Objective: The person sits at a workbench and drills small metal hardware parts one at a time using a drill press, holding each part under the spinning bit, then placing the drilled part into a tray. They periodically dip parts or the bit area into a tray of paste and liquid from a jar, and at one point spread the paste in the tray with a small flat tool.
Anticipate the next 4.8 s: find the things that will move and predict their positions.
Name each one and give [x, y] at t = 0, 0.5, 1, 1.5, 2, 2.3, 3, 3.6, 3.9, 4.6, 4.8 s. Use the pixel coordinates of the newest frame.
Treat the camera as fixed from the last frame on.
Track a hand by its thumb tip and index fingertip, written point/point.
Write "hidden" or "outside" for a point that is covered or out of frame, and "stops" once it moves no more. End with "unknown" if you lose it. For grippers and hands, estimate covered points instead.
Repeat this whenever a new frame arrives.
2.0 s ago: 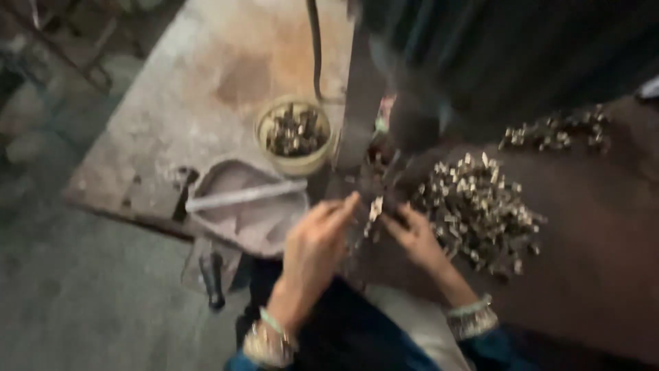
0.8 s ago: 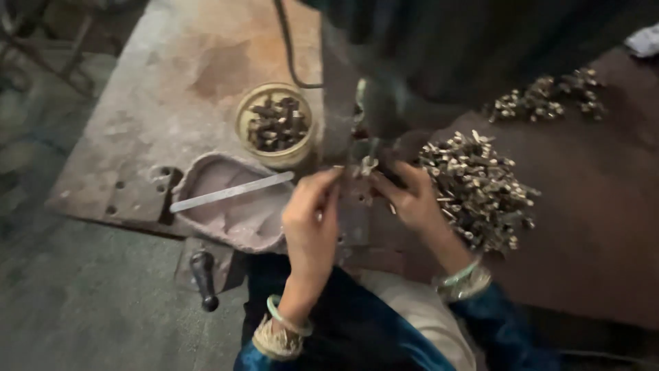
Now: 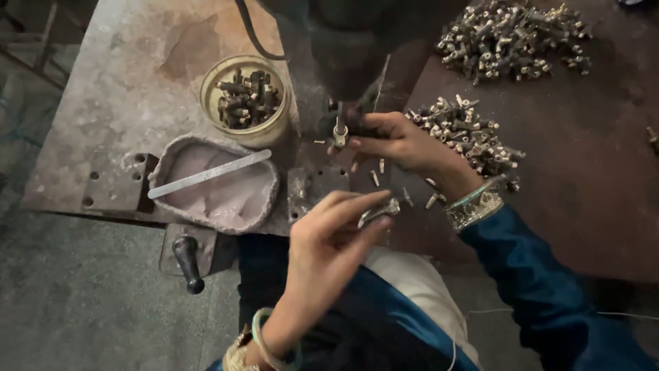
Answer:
small brass valve part: [340, 135] [345, 130] [340, 126] [345, 129] [342, 133] [337, 138] [340, 138] [354, 127] [346, 132] [345, 131] [342, 128]
small brass valve part: [379, 211] [349, 200] [328, 192] stops
left hand: [382, 227]/[384, 200] [331, 206]/[336, 185] [422, 203]/[416, 198] [364, 222]/[375, 197] [336, 198]/[336, 191] [347, 215]/[354, 214] [328, 221]/[333, 188] [384, 240]/[390, 228] [243, 209]/[244, 201] [290, 227]/[292, 216] [305, 223]/[301, 213]

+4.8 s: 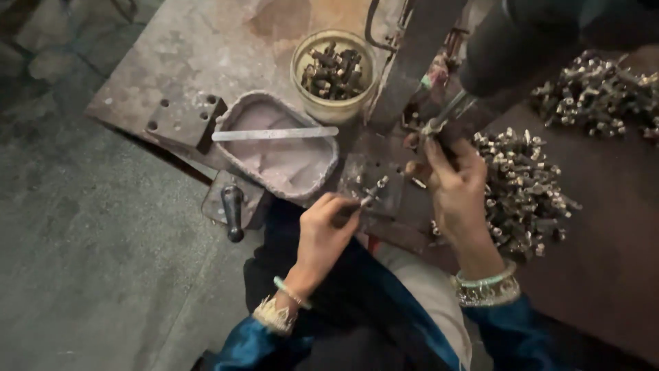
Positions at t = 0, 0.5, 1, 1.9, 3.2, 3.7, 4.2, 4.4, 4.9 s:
dark holder with brass plate: [440, 138] [442, 142] [438, 152] [405, 172] [437, 133] [440, 138] [437, 137] [434, 142] [435, 146]
small brass valve part: [430, 129] [432, 132] [421, 148] [358, 123] hidden hidden hidden hidden hidden
small brass valve part: [379, 185] [379, 185] [379, 185] [379, 185] [428, 138] [430, 139] [430, 128] [425, 133] [423, 137]
small brass valve part: hidden hidden hidden hidden [451, 226] [410, 204] [380, 189] stops
left hand: [357, 211]/[356, 200] [377, 179]/[361, 167] [402, 162]/[392, 114] [374, 159]/[374, 138] [440, 236]/[444, 215] [380, 204]/[387, 191] [377, 248]/[391, 231] [296, 179]/[305, 169] [302, 181]/[302, 173]
right hand: [432, 142]/[425, 130] [434, 144]/[429, 132] [432, 157]/[424, 144] [398, 194]/[401, 171] [433, 148]/[415, 140] [435, 149]/[418, 140] [426, 142]/[419, 128] [425, 145]/[423, 131] [425, 150]/[421, 136]

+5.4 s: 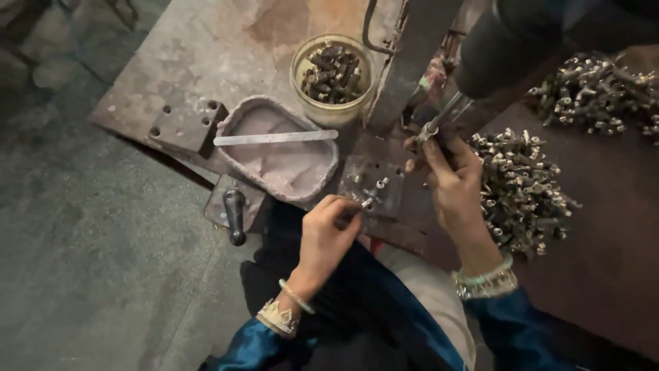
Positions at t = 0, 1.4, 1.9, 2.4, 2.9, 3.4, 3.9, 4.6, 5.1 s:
dark holder with brass plate: [437, 141] [436, 139] [413, 178] [403, 178] [437, 138] [430, 139] [436, 131] [442, 131] [446, 127]
small brass valve part: [427, 132] [427, 132] [382, 108] [336, 84] hidden hidden hidden hidden hidden
small brass valve part: [380, 185] [380, 185] [380, 185] [402, 159] [430, 125] [413, 137] [418, 129] [426, 127] [436, 120]
left hand: [360, 214]/[359, 201] [372, 192]/[367, 169] [369, 169]/[383, 146] [335, 125]/[327, 103] [429, 136]/[429, 109] [452, 184]/[482, 165] [450, 186]/[445, 187] [387, 218]/[399, 185] [430, 231]/[441, 211]
right hand: [428, 141]/[422, 127] [428, 143]/[419, 130] [410, 186]/[408, 169] [411, 207]/[393, 181] [428, 144]/[427, 127] [415, 149]/[427, 133] [425, 142]/[414, 129] [434, 141]/[419, 128] [439, 132]/[435, 119]

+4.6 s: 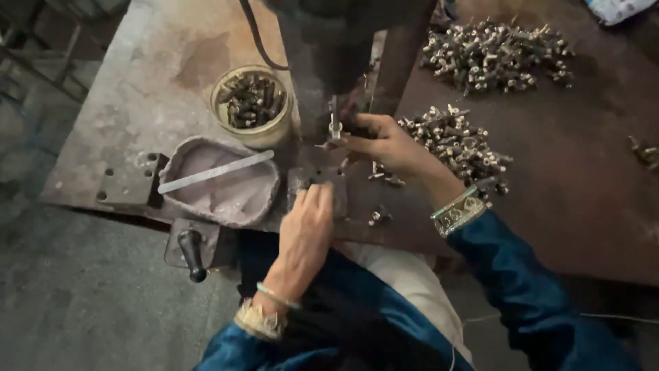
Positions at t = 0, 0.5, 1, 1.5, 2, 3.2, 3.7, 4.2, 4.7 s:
round yellowish jar of metal parts: [252, 104] [252, 104] [252, 104] [252, 104] [252, 104] outside outside hidden hidden
dark holder with brass plate: [349, 129] [352, 125] [342, 140] [341, 133] [340, 132] [344, 140] [339, 125] [342, 129] [342, 129]
small brass valve part: [335, 129] [340, 121] [328, 136] [328, 127] [327, 127] [332, 135] [327, 118] [330, 124] [330, 127]
left hand: [328, 221]/[330, 187] [373, 221]/[377, 200] [232, 214]/[237, 208] [238, 203]/[241, 195] [310, 221]/[305, 210] [248, 33]/[202, 3] [238, 85]/[233, 82] [302, 185]/[301, 168] [312, 201]/[306, 184]
right hand: [343, 140]/[330, 131] [346, 130]/[341, 120] [333, 145]/[326, 136] [334, 139]/[329, 129] [332, 137]/[326, 128] [338, 151]/[332, 141] [331, 135]/[324, 125] [333, 137]/[327, 127] [335, 141]/[326, 133]

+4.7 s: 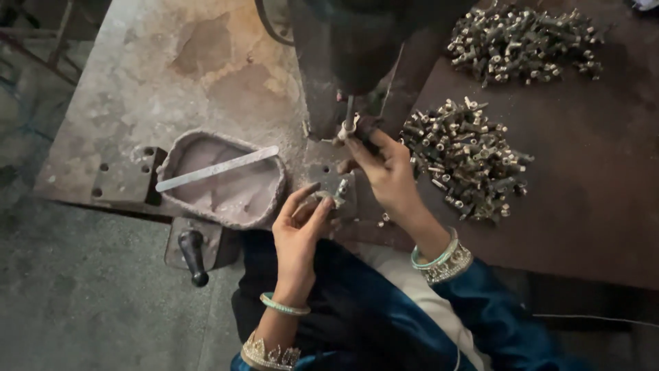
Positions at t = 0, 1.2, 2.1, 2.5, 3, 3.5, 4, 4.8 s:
dark holder with brass plate: [359, 130] [369, 188] [369, 131] [359, 130] [355, 127] [363, 122] [372, 118] [362, 129]
small brass valve part: [347, 128] [306, 162] [302, 147] [300, 141] stops
small brass valve part: [342, 189] [342, 189] [357, 124] [344, 130] [341, 126] [349, 119] [360, 112] [359, 121]
small brass valve part: hidden hidden hidden hidden [378, 215] [354, 196] [334, 179] [334, 179]
left hand: [326, 204]/[319, 185] [312, 178]/[309, 164] [337, 146]/[328, 121] [411, 172]/[385, 149] [357, 221]/[367, 214] [336, 205]/[342, 170] [385, 213]/[396, 196] [251, 203]/[252, 195]
right hand: [351, 143]/[342, 133] [373, 213]/[359, 192] [359, 141]/[353, 126] [347, 145]/[341, 127] [348, 138]/[334, 132] [357, 132]/[344, 121] [365, 125]/[354, 117] [353, 136]/[348, 126]

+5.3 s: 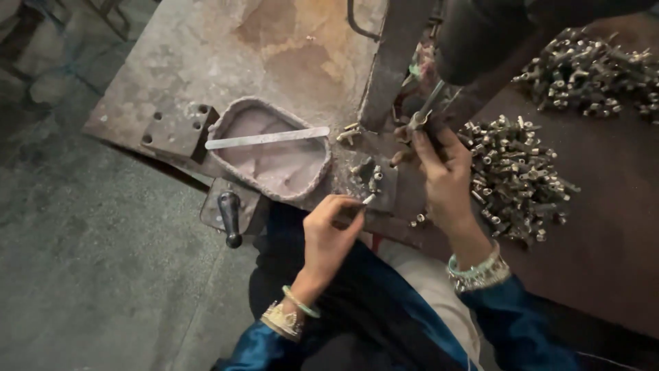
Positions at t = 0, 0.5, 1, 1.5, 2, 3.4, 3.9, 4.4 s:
dark holder with brass plate: [427, 128] [425, 125] [426, 129] [425, 123] [415, 130] [433, 209] [433, 203] [455, 204]
small brass valve part: [418, 121] [416, 117] [416, 120] [414, 118] [397, 126] hidden hidden hidden
left hand: [363, 210]/[358, 199] [376, 192]/[370, 160] [362, 178]/[363, 164] [371, 188]/[362, 164] [364, 152]/[351, 131] [352, 126]/[350, 124] [362, 145]/[368, 136] [315, 103]/[324, 106]
right hand: [419, 134]/[412, 120] [417, 129]/[408, 119] [415, 134]/[406, 124] [414, 131]/[408, 119] [406, 141]/[399, 130] [429, 218]/[418, 207] [427, 214]/[424, 199] [433, 231]/[441, 219]

